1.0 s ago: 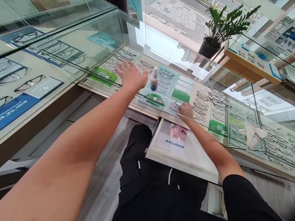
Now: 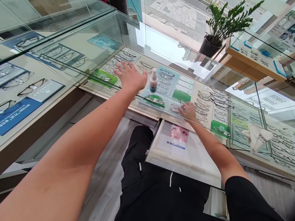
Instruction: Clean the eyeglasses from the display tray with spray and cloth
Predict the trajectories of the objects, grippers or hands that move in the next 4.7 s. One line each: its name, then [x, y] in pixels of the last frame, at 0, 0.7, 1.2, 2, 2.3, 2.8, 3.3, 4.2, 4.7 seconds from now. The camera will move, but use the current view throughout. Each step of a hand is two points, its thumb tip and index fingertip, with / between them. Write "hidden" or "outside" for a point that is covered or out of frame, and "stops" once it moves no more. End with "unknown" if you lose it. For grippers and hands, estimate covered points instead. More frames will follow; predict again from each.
dark-rimmed eyeglasses: [221, 103] [221, 103] [221, 103] [216, 100] [211, 99] [204, 121] [178, 133] [183, 87] [181, 87]
right hand: [179, 108]/[181, 109] [181, 97]/[180, 101] [180, 104]/[180, 102] [221, 102]/[219, 102] [217, 102]/[216, 103] [212, 123]/[213, 125] [184, 136]/[183, 137] [186, 88]/[185, 89] [183, 89]/[182, 90]

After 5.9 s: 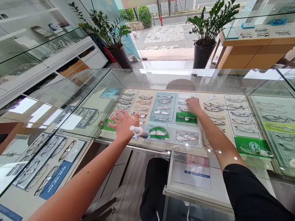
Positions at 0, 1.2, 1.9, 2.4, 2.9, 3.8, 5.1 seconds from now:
thin dark-framed eyeglasses: [214, 107] [214, 107] [214, 107] [228, 110] [217, 108] [202, 129] [184, 99]
left hand: [136, 112]/[122, 110] [136, 111]/[122, 109] [140, 111]/[127, 108] [139, 110]/[121, 107] stops
right hand: [188, 104]/[185, 104] [186, 108]/[186, 109] [185, 163]/[194, 168] [232, 118]/[228, 114] [226, 120]/[219, 109] [195, 140]/[198, 125] [182, 99]/[186, 96]

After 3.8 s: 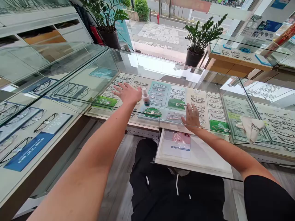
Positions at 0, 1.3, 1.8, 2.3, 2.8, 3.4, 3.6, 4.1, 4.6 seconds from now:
thin dark-framed eyeglasses: [188, 109] [175, 91] [175, 91] [174, 91] [175, 90] [178, 92] stops
glass-fronted drawer with eye leaflet: [193, 152] [193, 152] [193, 152] [193, 152] [193, 152] [193, 152] [193, 152] [192, 153] [194, 142]
left hand: [140, 87]/[124, 83] [137, 87]/[122, 84] [137, 87]/[122, 84] [137, 86]/[122, 84] [138, 86]/[123, 83] [139, 85]/[124, 81] [140, 86]/[126, 81] [138, 90]/[128, 83] [132, 96]/[127, 91]
right hand: [182, 117]/[185, 106] [174, 90]/[177, 88] [174, 89]/[178, 88] [173, 90]/[177, 89] [176, 87]/[176, 89] [164, 113]/[164, 112] [167, 134]/[167, 129] [183, 174]/[179, 153] [184, 140]/[187, 118]

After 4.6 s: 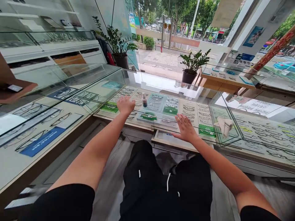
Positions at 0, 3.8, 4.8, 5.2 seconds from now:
glass-fronted drawer with sunglasses poster: [124, 124] [124, 124] [117, 125] [98, 119]
left hand: [133, 100]/[130, 97] [138, 145]/[135, 145] [119, 133]/[115, 137] [85, 111]/[86, 110]
right hand: [171, 133]/[174, 116] [175, 125]/[178, 112] [177, 125]/[183, 112] [176, 125]/[183, 112]

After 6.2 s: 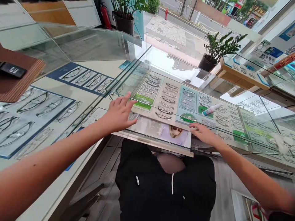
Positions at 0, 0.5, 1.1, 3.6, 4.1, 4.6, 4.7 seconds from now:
light-framed eyeglasses with tag: [189, 118] [187, 118] [177, 128] [165, 98] stops
left hand: [137, 118]/[136, 103] [135, 112]/[135, 103] [136, 116]/[136, 104] [135, 126]/[136, 111] stops
right hand: [191, 129]/[189, 128] [191, 119]/[190, 120] [181, 130]/[184, 132] unknown

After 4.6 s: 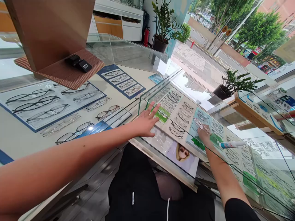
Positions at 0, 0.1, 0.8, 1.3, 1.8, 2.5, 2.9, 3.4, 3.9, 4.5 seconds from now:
thin wire-rimmed eyeglasses: [200, 125] [199, 125] [181, 149] [205, 113] [204, 115] [203, 115] [203, 116] [204, 116] [204, 117] [205, 119]
right hand: [200, 127]/[199, 129] [200, 127]/[199, 128] [188, 150]/[190, 152] [207, 117]/[209, 119] [207, 117]/[207, 118] [206, 118]/[205, 119] [205, 117]/[205, 119] [208, 116]/[208, 118] [209, 115]/[210, 117] [182, 140]/[188, 146]

